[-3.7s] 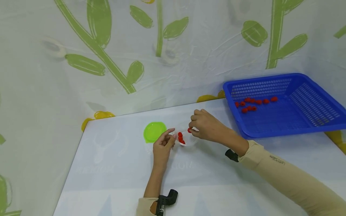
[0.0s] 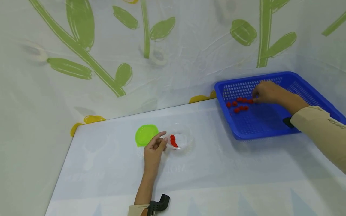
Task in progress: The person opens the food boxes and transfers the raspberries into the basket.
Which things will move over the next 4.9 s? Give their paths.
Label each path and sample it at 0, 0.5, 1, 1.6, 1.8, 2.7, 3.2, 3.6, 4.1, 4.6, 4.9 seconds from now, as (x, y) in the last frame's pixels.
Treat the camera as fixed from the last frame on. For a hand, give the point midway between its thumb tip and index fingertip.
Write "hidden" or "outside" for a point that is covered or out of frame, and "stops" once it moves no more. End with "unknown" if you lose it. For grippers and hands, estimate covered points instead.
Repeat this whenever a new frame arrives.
red raspberry: (254, 101) (252, 107) (255, 110) stops
red raspberry: (172, 137) (172, 137) (172, 137) (172, 137) (172, 137) (172, 137) (172, 137) (172, 137) (173, 137) (175, 134) (182, 131)
right hand: (254, 101) (253, 106) (249, 102) (238, 105) (234, 106) (193, 129) (178, 137) (175, 140) (176, 138) (177, 137) (183, 133)

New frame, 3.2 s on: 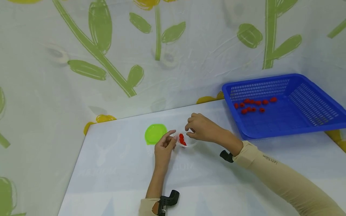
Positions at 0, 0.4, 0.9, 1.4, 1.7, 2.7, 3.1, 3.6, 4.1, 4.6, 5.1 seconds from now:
red raspberry: (181, 136) (181, 136) (181, 135) (184, 133) (190, 129) (230, 109) (244, 101) (258, 94) (266, 91) (269, 92) (268, 93)
right hand: (186, 134) (183, 138) (184, 136) (185, 135) (191, 131) (232, 114) (247, 105) (260, 96) (269, 93) stops

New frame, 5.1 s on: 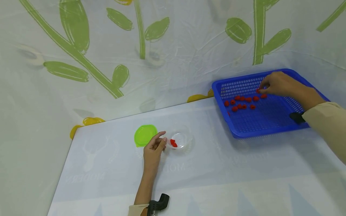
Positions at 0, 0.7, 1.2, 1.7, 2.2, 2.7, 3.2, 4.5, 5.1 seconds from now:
red raspberry: (258, 91) (259, 99) (258, 105) stops
right hand: (260, 92) (259, 102) (260, 103) (256, 97) (249, 96) (237, 104) (218, 115) (178, 138) (173, 143)

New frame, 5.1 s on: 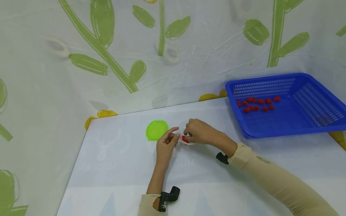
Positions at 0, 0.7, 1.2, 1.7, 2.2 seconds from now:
red raspberry: (184, 138) (186, 133) (188, 129) (211, 118) (240, 105)
right hand: (186, 139) (185, 138) (189, 132) (212, 121) (241, 108)

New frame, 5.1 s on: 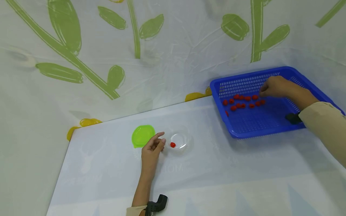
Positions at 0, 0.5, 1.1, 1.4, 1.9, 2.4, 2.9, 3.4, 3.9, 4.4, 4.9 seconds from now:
red raspberry: (172, 145) (172, 145) (172, 145) (172, 145) (172, 145) (172, 145) (172, 145) (175, 138) (204, 117) (236, 97) (259, 90)
right hand: (261, 96) (245, 93) (218, 106) (205, 116) (185, 130) (175, 142) (173, 147) (176, 140) (204, 121) (240, 100) (261, 92)

